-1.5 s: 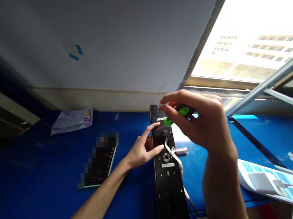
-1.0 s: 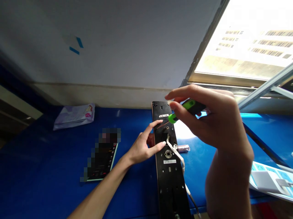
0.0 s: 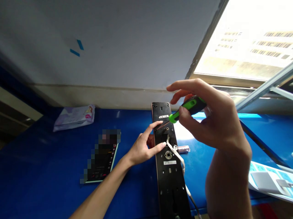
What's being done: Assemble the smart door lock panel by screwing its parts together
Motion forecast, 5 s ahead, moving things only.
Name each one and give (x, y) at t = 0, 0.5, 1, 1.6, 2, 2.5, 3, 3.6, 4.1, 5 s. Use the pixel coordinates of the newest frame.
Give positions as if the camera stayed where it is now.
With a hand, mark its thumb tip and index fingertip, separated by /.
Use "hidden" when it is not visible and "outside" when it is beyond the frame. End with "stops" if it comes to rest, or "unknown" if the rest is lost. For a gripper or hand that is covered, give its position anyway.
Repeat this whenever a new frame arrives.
green and black screwdriver: (183, 111) (183, 111) (183, 111) (184, 112) (183, 112) (184, 111) (184, 111) (186, 108) (196, 105) (253, 118)
left hand: (166, 144)/(162, 123) (165, 144)/(162, 123) (165, 144)/(162, 123) (166, 144)/(162, 123) (165, 144)/(162, 123) (165, 144)/(162, 123) (165, 143)/(162, 123) (164, 140)/(161, 121) (158, 132)/(160, 130) (193, 130)/(193, 135)
right hand: (179, 108)/(164, 95) (179, 113)/(163, 93) (179, 114)/(164, 101) (169, 109)/(168, 106) (170, 113)/(165, 102) (168, 110)/(170, 105) (169, 109)/(169, 106) (180, 108)/(170, 93) (187, 109)/(181, 92) (241, 114)/(234, 101)

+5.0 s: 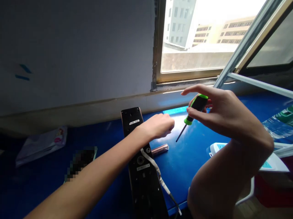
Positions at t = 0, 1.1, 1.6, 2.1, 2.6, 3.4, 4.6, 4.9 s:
green and black screwdriver: (194, 111) (182, 108) (146, 110) (140, 112) (139, 115) (144, 116) (141, 120) (144, 121)
black door lock panel: (143, 167) (143, 167) (142, 169) (136, 169) stops
left hand: (166, 130)/(166, 135) (124, 133)/(122, 122) (138, 147)/(123, 125) (134, 149)/(121, 124) (133, 144)/(121, 126) stops
right hand: (184, 110)/(179, 99) (172, 113)/(169, 96) (138, 111)/(134, 100) (133, 112)/(129, 106) (134, 116)/(124, 110) (132, 112)/(133, 110) (138, 120)/(118, 111) (132, 120)/(130, 119)

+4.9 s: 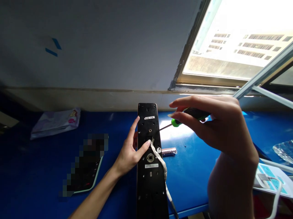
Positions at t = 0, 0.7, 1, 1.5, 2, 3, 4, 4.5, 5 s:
green and black screwdriver: (187, 117) (187, 115) (186, 115) (187, 114) (189, 113) (183, 110) (189, 109) (187, 111) (183, 112)
left hand: (151, 139)/(138, 117) (150, 140)/(139, 117) (150, 140)/(139, 117) (151, 140)/(138, 117) (150, 139)/(139, 117) (148, 139)/(138, 116) (156, 136)/(162, 128) (156, 138)/(161, 131) (156, 138)/(161, 130)
right hand: (171, 114)/(169, 112) (172, 112)/(172, 110) (180, 109)/(168, 101) (172, 114)/(177, 116) (180, 111)/(172, 102) (176, 99)/(172, 103) (181, 96)/(178, 101) (180, 95)/(180, 101) (176, 101)/(173, 107)

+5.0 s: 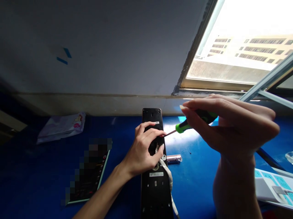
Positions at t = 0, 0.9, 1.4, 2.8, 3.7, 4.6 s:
green and black screwdriver: (192, 121) (182, 123) (191, 125) (195, 121) (252, 114) (249, 120)
black door lock panel: (156, 173) (156, 167) (156, 172) (155, 172) (154, 167) (154, 167)
left hand: (161, 144)/(166, 137) (161, 142)/(159, 123) (161, 145)/(159, 128) (161, 144)/(160, 132) (181, 137)/(181, 140) (188, 145)/(190, 151)
right hand: (184, 109)/(181, 115) (176, 121)/(161, 109) (188, 124)/(171, 110) (183, 121)/(179, 107) (237, 118)/(235, 96) (240, 120)/(228, 107)

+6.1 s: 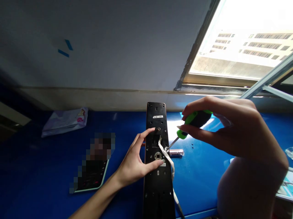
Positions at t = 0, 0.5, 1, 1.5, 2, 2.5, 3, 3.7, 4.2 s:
green and black screwdriver: (191, 125) (193, 122) (190, 124) (190, 126) (194, 122) (193, 125) (194, 122) (194, 123) (195, 119)
black door lock panel: (158, 164) (156, 153) stops
left hand: (160, 159)/(153, 129) (158, 148)/(150, 122) (158, 148)/(150, 125) (159, 150)/(148, 124) (159, 148)/(149, 124) (159, 148)/(149, 125) (158, 147)/(149, 125) (159, 148)/(149, 125) (157, 147)/(147, 125)
right hand: (181, 128)/(183, 121) (176, 118)/(190, 127) (179, 126)/(173, 118) (185, 132)/(176, 121) (180, 124)/(175, 116) (179, 126)/(178, 122) (186, 126)/(173, 114) (182, 123)/(177, 118) (191, 123)/(179, 110)

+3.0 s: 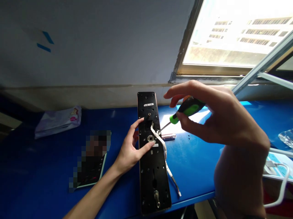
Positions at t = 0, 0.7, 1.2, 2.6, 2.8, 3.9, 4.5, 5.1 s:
green and black screwdriver: (183, 112) (183, 113) (183, 109) (198, 107) (199, 107) (182, 114) (179, 116) (180, 111)
left hand: (154, 141)/(143, 120) (154, 142)/(144, 120) (152, 141)/(141, 120) (155, 130)/(155, 140) (153, 131)/(155, 139) (150, 136)/(160, 129) (154, 138)/(160, 130) (155, 138)/(159, 131)
right hand: (176, 117)/(162, 105) (172, 114)/(166, 109) (181, 113)/(167, 100) (195, 112)/(183, 102) (196, 112)/(184, 102) (182, 119)/(168, 111) (170, 119)/(165, 114) (171, 117)/(161, 104)

